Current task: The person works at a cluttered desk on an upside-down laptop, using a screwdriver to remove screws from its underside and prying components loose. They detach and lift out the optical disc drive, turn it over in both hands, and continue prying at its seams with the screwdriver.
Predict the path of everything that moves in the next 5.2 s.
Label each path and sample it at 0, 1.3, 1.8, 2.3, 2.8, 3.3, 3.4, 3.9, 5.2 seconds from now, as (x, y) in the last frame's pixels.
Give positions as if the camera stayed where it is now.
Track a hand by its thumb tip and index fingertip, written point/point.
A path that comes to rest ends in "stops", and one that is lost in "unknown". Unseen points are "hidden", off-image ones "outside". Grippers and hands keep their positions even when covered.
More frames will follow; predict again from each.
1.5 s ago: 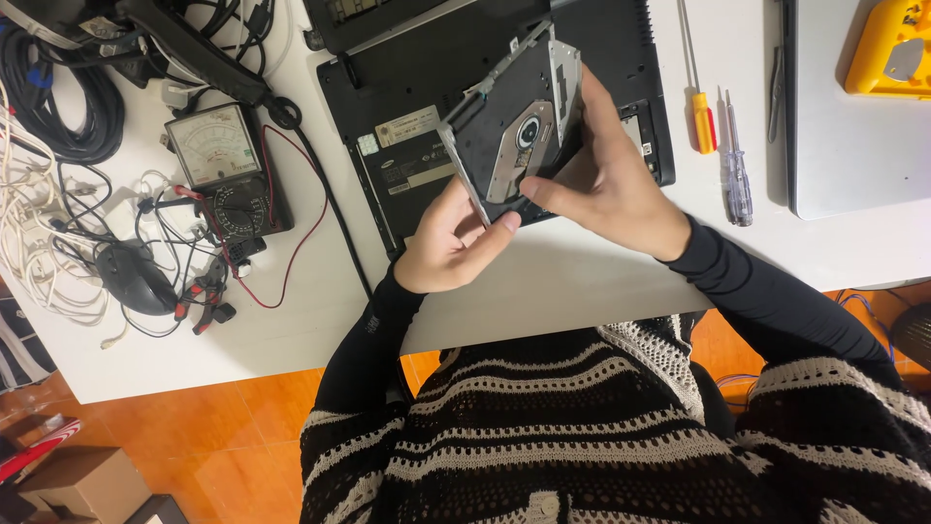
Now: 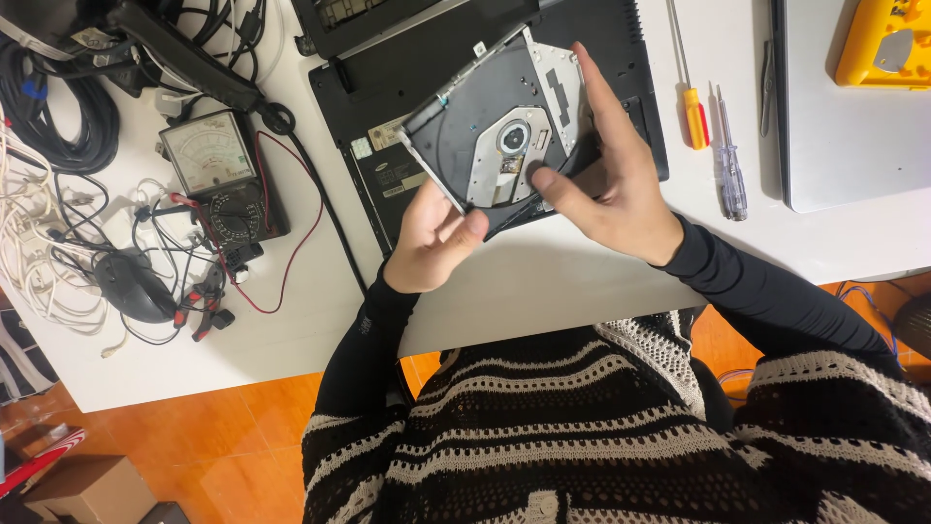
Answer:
black and silver optical disc drive: (502, 134) (503, 165) (505, 161) (505, 157) (503, 158) (509, 151) (509, 153) (507, 154) (521, 156)
left hand: (480, 215)/(482, 149) (496, 225)/(493, 183) (486, 229)/(485, 167) (464, 209)/(463, 157) (456, 206)/(455, 151) (455, 211)/(469, 147) (455, 214)/(471, 149) (460, 227)/(479, 161) (494, 233)/(501, 219)
right hand: (538, 180)/(586, 61) (561, 153)/(561, 141) (566, 152)/(561, 145) (580, 158)/(593, 119) (586, 177)/(604, 136) (588, 156)/(598, 117) (588, 156)/(595, 122) (581, 152)/(589, 124) (569, 138)/(571, 131)

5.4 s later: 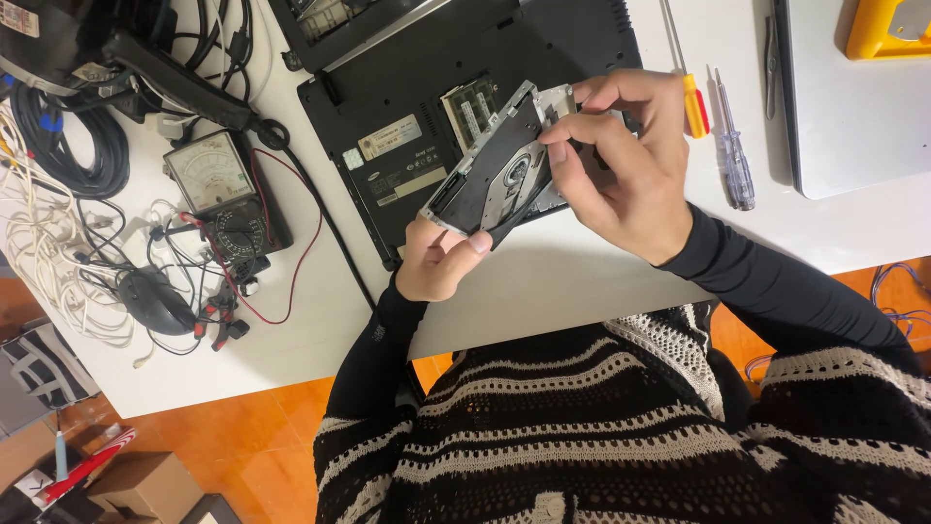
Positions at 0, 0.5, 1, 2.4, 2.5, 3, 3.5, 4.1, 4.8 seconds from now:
black and silver optical disc drive: (506, 164) (495, 168) (475, 158) (372, 173) (369, 176) (362, 176) (377, 168) stops
long screwdriver with yellow and red handle: (685, 73) (685, 73) (685, 73) (719, 101) (677, 145) (541, 197) (544, 204) (546, 202) (543, 191)
left hand: (480, 240)/(487, 199) (464, 229)/(462, 161) (445, 184)/(449, 151) (365, 192)/(366, 161) (367, 199)/(367, 172) (369, 192)/(359, 179) (384, 187)/(374, 176) (383, 186)/(377, 174) (389, 186)/(366, 167)
right hand: (557, 137)/(556, 130) (560, 146)/(569, 105) (566, 147)/(557, 94) (745, 89)/(800, 93) (697, 134)/(750, 136) (585, 186)/(585, 180) (582, 190)/(582, 183) (583, 190)/(584, 184) (587, 180)/(588, 174)

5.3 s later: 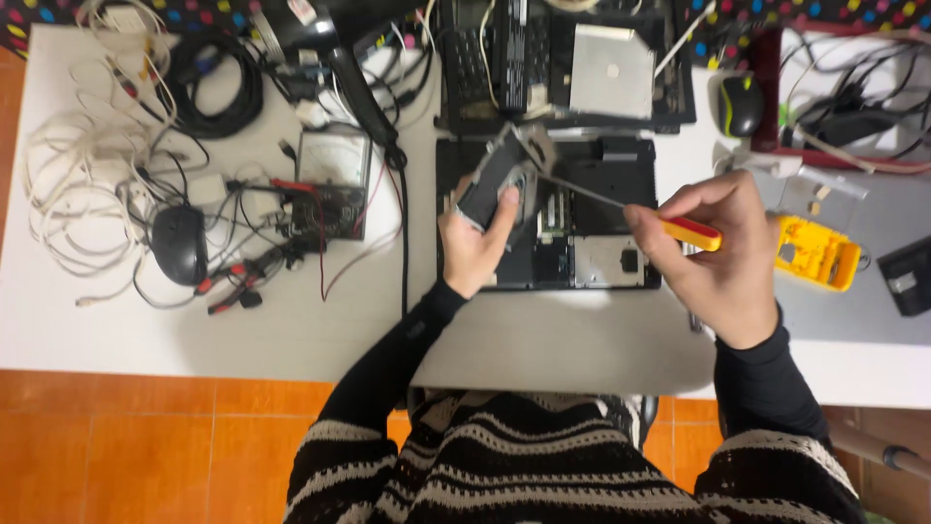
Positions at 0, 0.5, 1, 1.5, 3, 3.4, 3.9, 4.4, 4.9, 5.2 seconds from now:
black and silver optical disc drive: (506, 176) (517, 200) (530, 205) (532, 203) (538, 210) (535, 204) (536, 206) (532, 203) stops
long screwdriver with yellow and red handle: (628, 208) (611, 155) (612, 158) (614, 149) (626, 143) (619, 140) (623, 153) (624, 142) (617, 136) (616, 130)
left hand: (513, 196)/(504, 180) (516, 201)/(518, 179) (524, 208)/(527, 191) (524, 205)/(526, 185) (529, 207)/(531, 186) (524, 206)/(527, 185) (528, 206)/(530, 189) (524, 205)/(526, 187) stops
right hand: (635, 218)/(671, 204) (610, 158)/(644, 119) (609, 168)/(657, 129) (620, 145)/(633, 136) (631, 153)/(650, 115) (637, 148)/(674, 93) (630, 167)/(675, 113) (641, 139)/(672, 81) (621, 157)/(665, 99) (629, 132)/(660, 76)

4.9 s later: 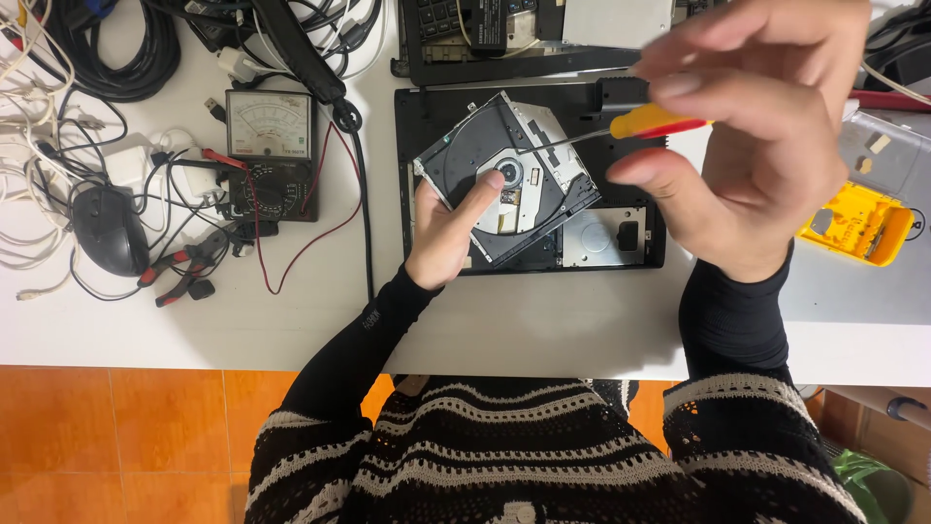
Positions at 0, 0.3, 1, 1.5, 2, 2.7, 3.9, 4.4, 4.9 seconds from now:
long screwdriver with yellow and red handle: (610, 130) (609, 118) (609, 115) (599, 119) (596, 112) (603, 119) (617, 110) (640, 86) (718, 77)
left hand: (495, 179)/(498, 157) (495, 180)/(498, 158) (494, 179)/(500, 160) (494, 176)/(499, 157) (489, 170)/(504, 148) (498, 178)/(512, 165) stops
right hand: (613, 156)/(679, 80) (626, 123)/(676, 40) (620, 125)/(670, 52) (605, 131)/(664, 56) (602, 121)/(651, 47) (610, 126)/(639, 68) (649, 105)/(669, 64) (713, 30)/outside (824, 11)/(792, 12)

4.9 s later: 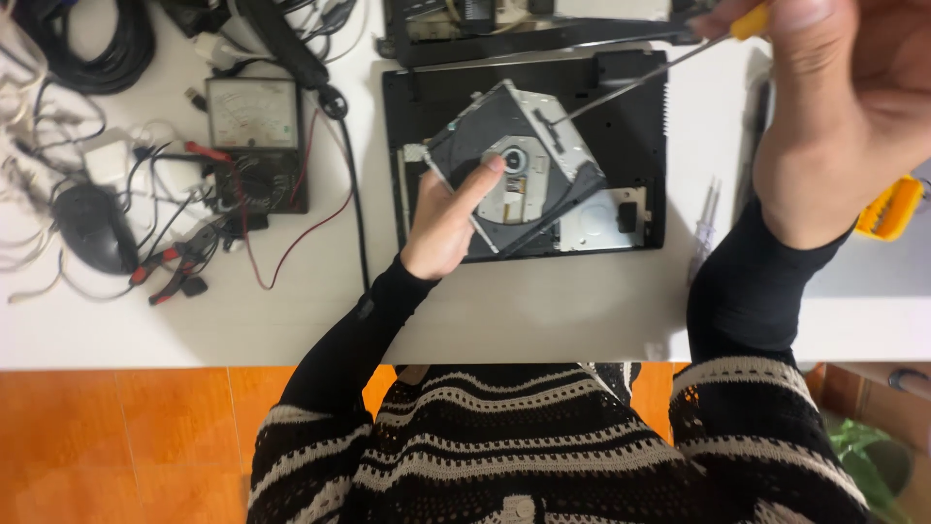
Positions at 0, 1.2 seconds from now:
long screwdriver with yellow and red handle: (727, 35) (753, 202)
right hand: outside (765, 229)/(773, 230)

